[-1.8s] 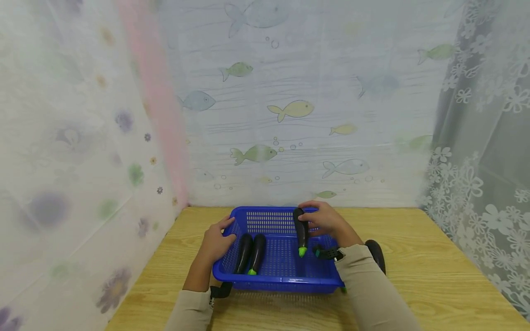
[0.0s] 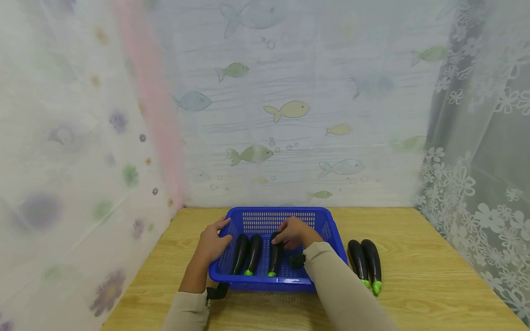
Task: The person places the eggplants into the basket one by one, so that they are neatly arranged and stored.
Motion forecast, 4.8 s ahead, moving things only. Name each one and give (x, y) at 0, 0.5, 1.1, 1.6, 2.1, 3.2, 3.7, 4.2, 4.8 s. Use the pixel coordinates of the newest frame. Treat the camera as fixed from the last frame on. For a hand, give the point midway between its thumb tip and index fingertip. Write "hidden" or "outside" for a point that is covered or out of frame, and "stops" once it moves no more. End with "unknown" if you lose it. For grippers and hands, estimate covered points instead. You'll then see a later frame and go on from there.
right hand: (275, 237) (270, 239) (269, 238) (269, 236) (271, 234) (286, 220) (302, 222) (321, 219) (342, 222)

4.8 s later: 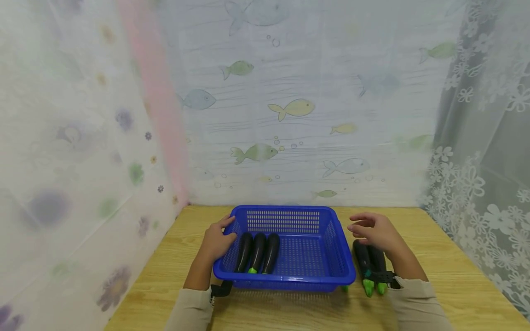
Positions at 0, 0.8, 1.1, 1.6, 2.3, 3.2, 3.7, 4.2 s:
dark purple eggplant with green stem: (378, 265) (378, 265) (378, 265) (378, 265) (378, 263) (377, 253) (378, 248) (375, 239)
right hand: (347, 222) (366, 231) (372, 236) (375, 242) (376, 245) (377, 236) (378, 228) (376, 219)

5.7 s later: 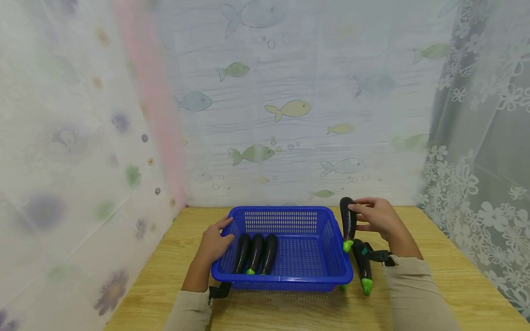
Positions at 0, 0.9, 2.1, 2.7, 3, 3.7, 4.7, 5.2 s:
dark purple eggplant with green stem: (349, 222) (327, 226) (298, 241) (292, 250) (290, 252) (289, 254) stops
right hand: (349, 203) (325, 204) (293, 220) (289, 231) (288, 234) (287, 237) (289, 236) (290, 226)

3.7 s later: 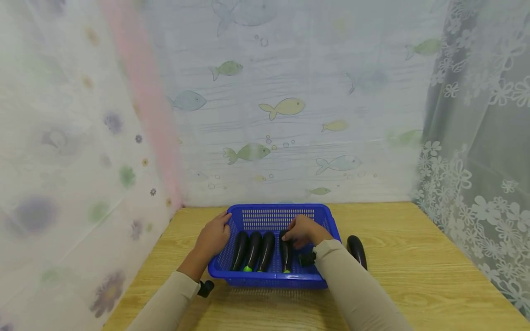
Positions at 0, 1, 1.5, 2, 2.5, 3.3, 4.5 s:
right hand: (283, 235) (285, 234) (286, 224) (299, 216) (321, 214) (349, 229) (349, 240)

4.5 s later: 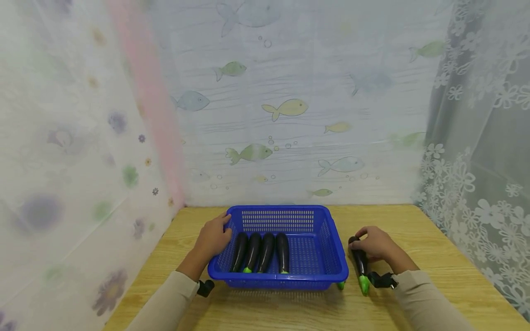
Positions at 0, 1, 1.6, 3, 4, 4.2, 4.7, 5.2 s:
dark purple eggplant with green stem: (360, 264) (356, 238) (350, 228) (308, 232) (300, 247) (298, 248) (296, 252) (295, 253)
right hand: (351, 241) (348, 216) (343, 204) (302, 210) (295, 227) (295, 229) (293, 237) (293, 238)

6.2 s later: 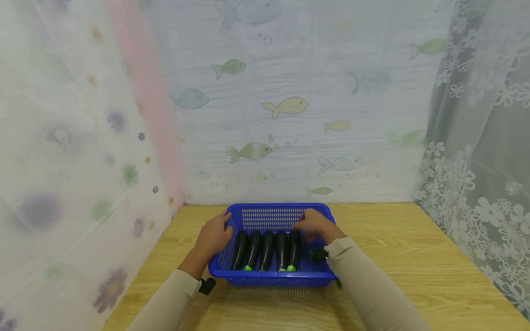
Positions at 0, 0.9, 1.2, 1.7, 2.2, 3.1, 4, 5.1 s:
dark purple eggplant with green stem: (340, 282) (340, 282) (340, 282) (340, 282) (340, 282) (340, 282) (345, 247) (350, 227)
right hand: (293, 226) (315, 211) (324, 210) (341, 214) (344, 224) (333, 238) (339, 231) (344, 208)

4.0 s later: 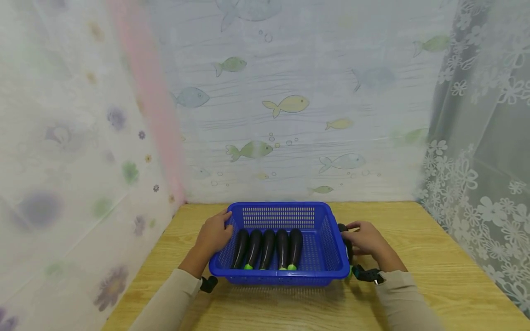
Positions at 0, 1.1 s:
dark purple eggplant with green stem: (346, 246) (351, 227)
right hand: (340, 230) (345, 207)

